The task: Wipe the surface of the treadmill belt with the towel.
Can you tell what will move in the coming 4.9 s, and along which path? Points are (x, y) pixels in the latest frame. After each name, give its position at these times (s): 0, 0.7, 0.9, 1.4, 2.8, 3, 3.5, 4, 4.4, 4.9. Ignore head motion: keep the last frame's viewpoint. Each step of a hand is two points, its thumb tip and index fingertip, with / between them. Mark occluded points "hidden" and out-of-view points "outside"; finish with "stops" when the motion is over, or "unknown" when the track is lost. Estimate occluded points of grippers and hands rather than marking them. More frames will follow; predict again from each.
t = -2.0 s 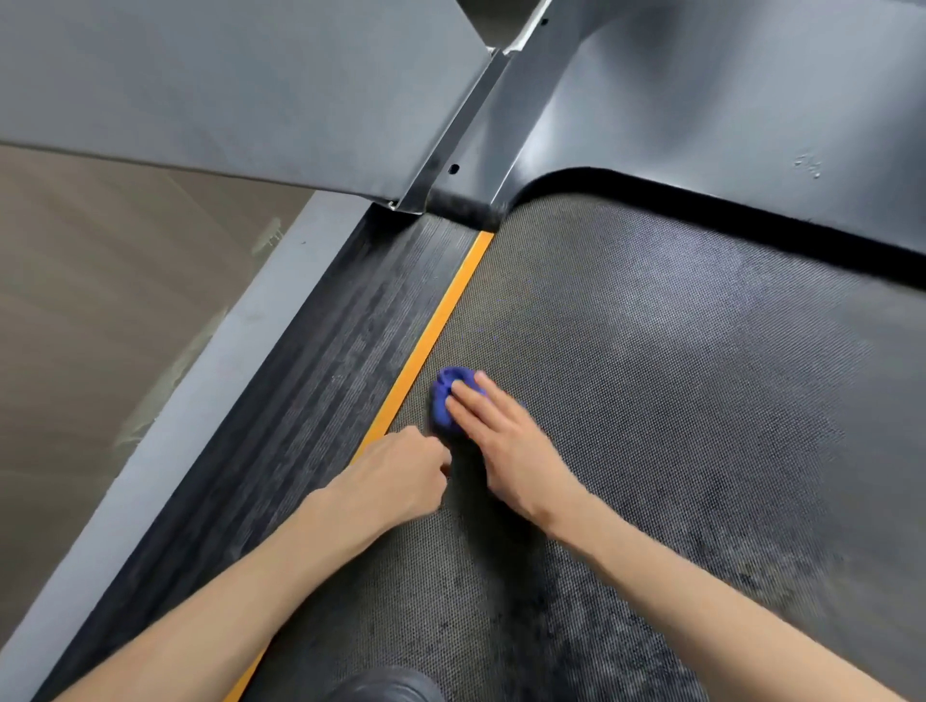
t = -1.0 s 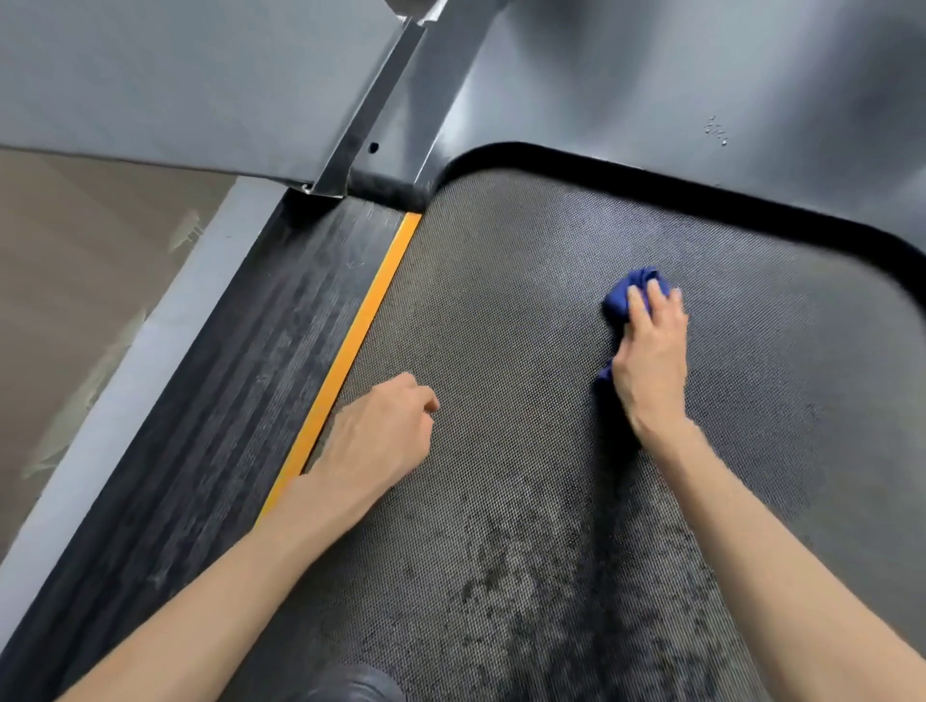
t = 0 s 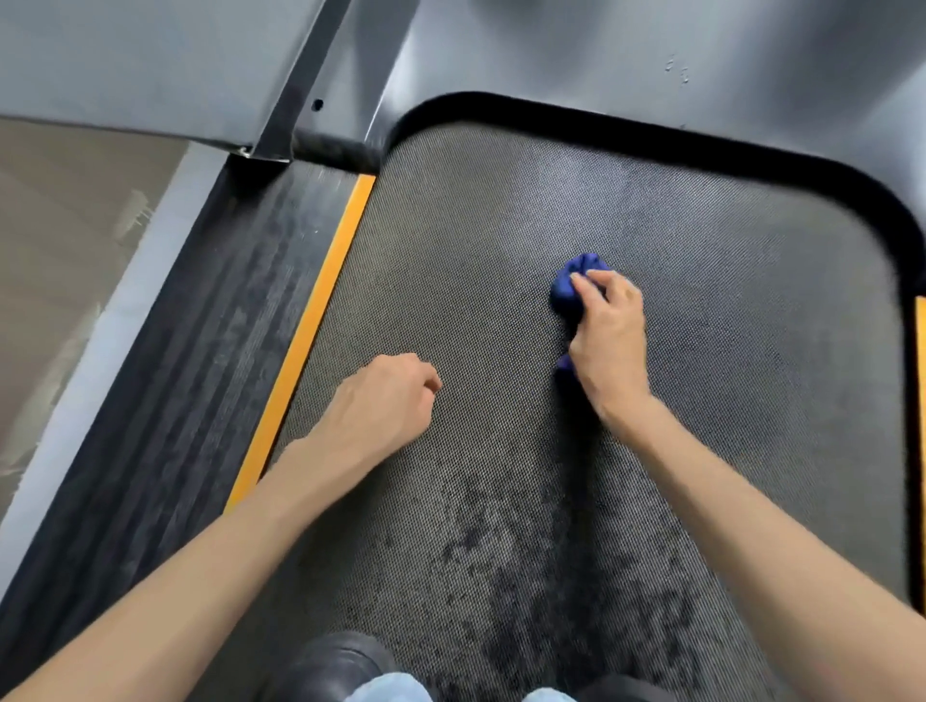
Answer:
blue towel: (580, 288) (466, 424) (529, 303) (489, 255) (636, 406) (611, 477) (608, 490) (642, 477) (621, 481) (738, 380)
left hand: (421, 382)/(439, 379) (431, 375)/(448, 364) (425, 370)/(446, 356) (421, 370)/(444, 351) (503, 391)/(548, 387) (489, 403)/(540, 397) (522, 415)/(573, 395) (532, 416)/(570, 400) (532, 414)/(568, 404) (539, 408)/(570, 403)
right hand: (579, 323)/(574, 287) (475, 462)/(455, 427) (539, 326)/(527, 296) (516, 301)/(492, 255) (635, 442)/(630, 405) (644, 493)/(611, 464) (620, 510)/(605, 484) (648, 485)/(636, 470) (644, 503)/(611, 475) (746, 413)/(732, 380)

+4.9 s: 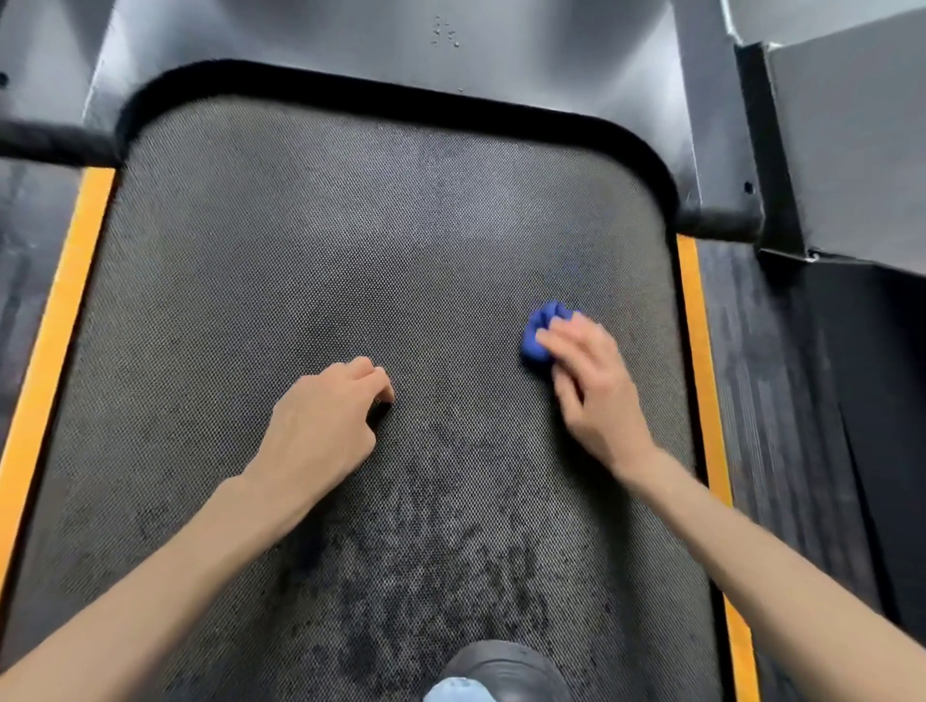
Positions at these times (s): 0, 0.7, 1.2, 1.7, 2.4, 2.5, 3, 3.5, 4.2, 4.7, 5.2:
blue towel: (548, 334) (555, 380) (577, 327) (606, 289) (477, 365) (397, 490) (548, 337) (642, 323) (638, 399) (483, 480) (337, 538)
left hand: (357, 404)/(392, 390) (355, 407)/(388, 395) (353, 404)/(391, 386) (363, 404)/(389, 394) (361, 405)/(385, 402) (364, 406)/(386, 404) (375, 399)/(384, 409) (407, 385)/(420, 369) (433, 412)/(466, 365) (230, 601)/(222, 555) (229, 603)/(218, 595)
right hand: (558, 364)/(545, 335) (561, 409)/(547, 378) (566, 360)/(571, 327) (600, 312)/(600, 285) (492, 417)/(471, 370) (434, 533)/(386, 491) (548, 378)/(538, 345) (650, 346)/(641, 317) (626, 418)/(635, 385) (512, 530)/(482, 474) (375, 569)/(342, 531)

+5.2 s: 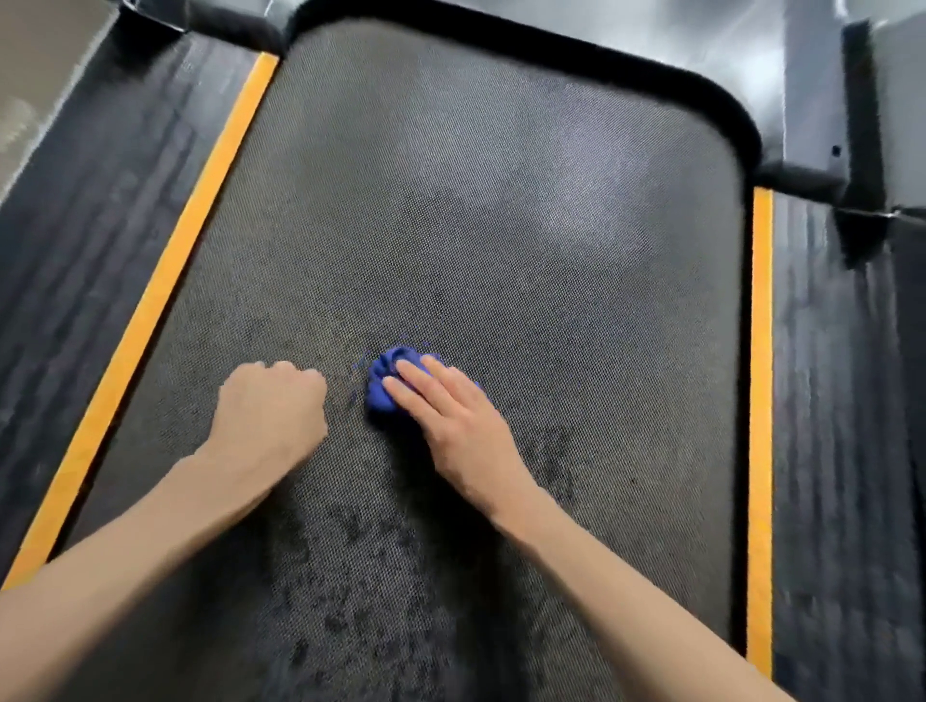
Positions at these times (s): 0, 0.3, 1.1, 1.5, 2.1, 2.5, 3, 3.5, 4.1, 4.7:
blue towel: (398, 379) (591, 360) (393, 468) (515, 383) (566, 384) (557, 382) (468, 433) (432, 461) (510, 423) (626, 367)
left hand: (307, 396)/(298, 393) (286, 418)/(297, 371) (297, 429)/(300, 380) (301, 412)/(296, 392) (287, 406)/(296, 378) (292, 415)/(294, 375) (294, 420)/(299, 377) (298, 436)/(298, 371) (287, 433)/(300, 363) (288, 430)/(299, 367)
right hand: (426, 411)/(402, 377) (580, 378)/(589, 354) (422, 505)/(397, 464) (497, 408)/(510, 396) (611, 358)/(608, 355) (594, 359)/(614, 310) (471, 446)/(469, 382) (422, 503)/(413, 443) (514, 442)/(505, 397) (622, 364)/(637, 330)

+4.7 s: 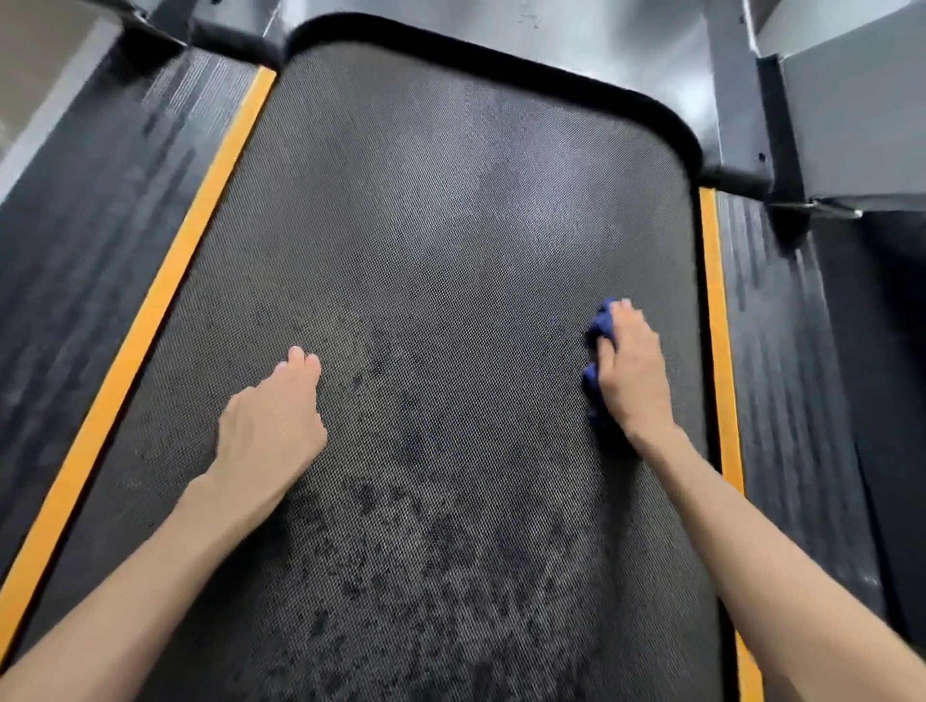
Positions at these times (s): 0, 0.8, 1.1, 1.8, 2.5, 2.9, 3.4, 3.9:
blue towel: (605, 343) (609, 410) (640, 343) (644, 346) (600, 338) (435, 386) (292, 373) (248, 296)
left hand: (301, 404)/(309, 346) (300, 410)/(303, 357) (292, 446)/(292, 389) (284, 446)/(299, 383) (296, 424)/(310, 354) (273, 414)/(302, 353) (169, 491)/(192, 431) (181, 498)/(197, 418)
right hand: (602, 338)/(612, 311) (598, 427)/(607, 382) (637, 346)/(639, 313) (643, 338)/(645, 311) (593, 332)/(609, 307) (442, 395)/(436, 354) (318, 394)/(281, 355) (263, 312)/(233, 274)

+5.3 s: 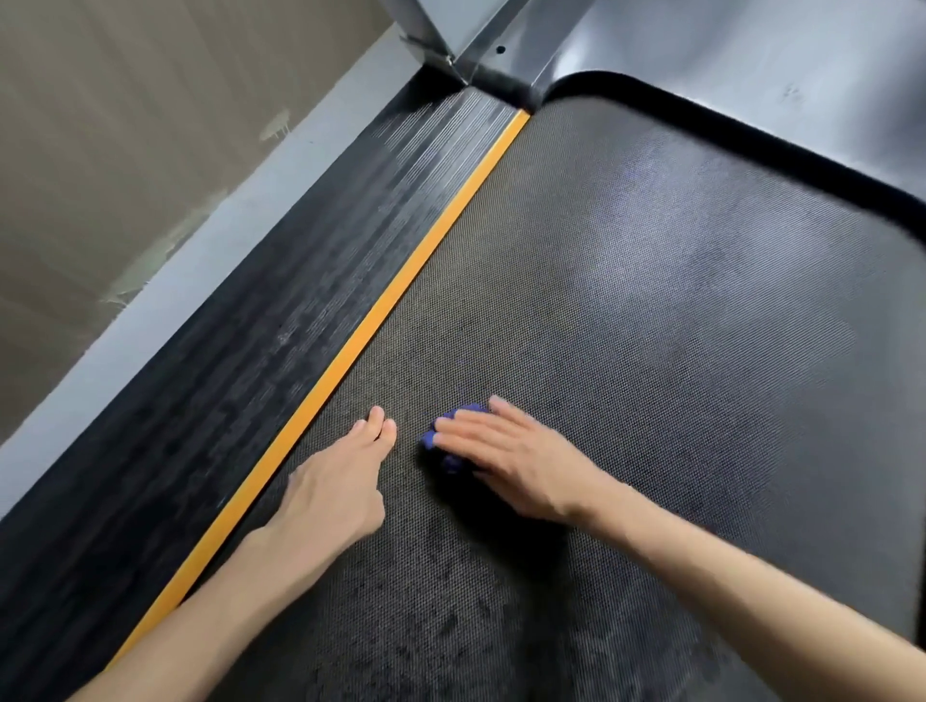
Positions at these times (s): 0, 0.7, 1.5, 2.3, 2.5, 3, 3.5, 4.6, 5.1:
blue towel: (457, 439) (589, 308) (429, 437) (603, 379) (641, 378) (661, 431) (424, 463) (720, 442) (453, 442)
left hand: (370, 472)/(394, 398) (370, 475)/(395, 404) (366, 472)/(395, 403) (366, 466)/(394, 400) (361, 465)/(394, 398) (376, 466)/(393, 409) (396, 433)/(406, 394) (381, 438)/(412, 396) (399, 457)/(404, 431)
right hand: (474, 466)/(443, 426) (581, 305)/(608, 271) (429, 483)/(409, 432) (607, 385)/(614, 344) (632, 381)/(659, 347) (671, 434)/(682, 395) (401, 525)/(394, 463) (725, 442)/(733, 411) (436, 491)/(434, 432)

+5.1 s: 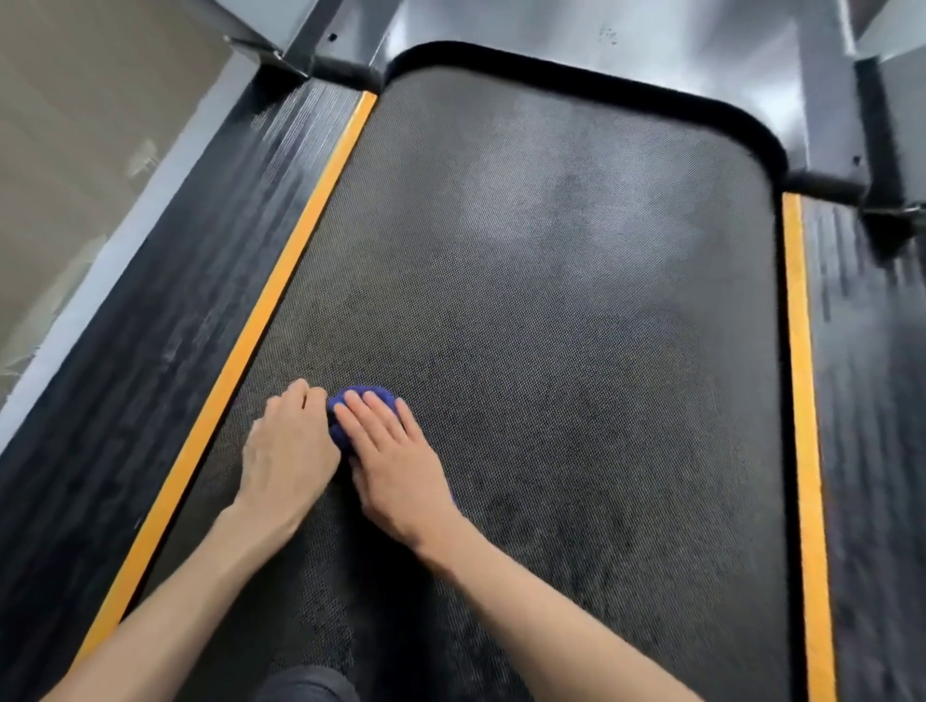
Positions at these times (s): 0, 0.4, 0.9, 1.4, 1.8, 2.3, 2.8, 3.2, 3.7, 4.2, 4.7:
blue towel: (360, 411) (639, 364) (512, 429) (571, 461) (712, 325) (633, 533) (701, 357) (665, 501) (680, 380) (692, 415) (708, 502)
left hand: (310, 437)/(313, 413) (309, 424)/(315, 385) (377, 433)/(406, 385) (463, 439)/(484, 411) (472, 424)/(520, 381) (490, 413)/(515, 403) (487, 411)/(522, 379) (485, 413)/(522, 382) (483, 415)/(522, 384) (482, 413)/(522, 378) (474, 419)/(517, 383)
right hand: (353, 458)/(342, 407) (634, 363)/(656, 332) (515, 475)/(502, 416) (561, 508)/(554, 453) (706, 332)/(710, 302) (645, 575)/(613, 533) (699, 358)/(701, 329) (673, 522)/(651, 487) (679, 391)/(679, 354) (693, 417)/(689, 379) (698, 504)/(729, 463)

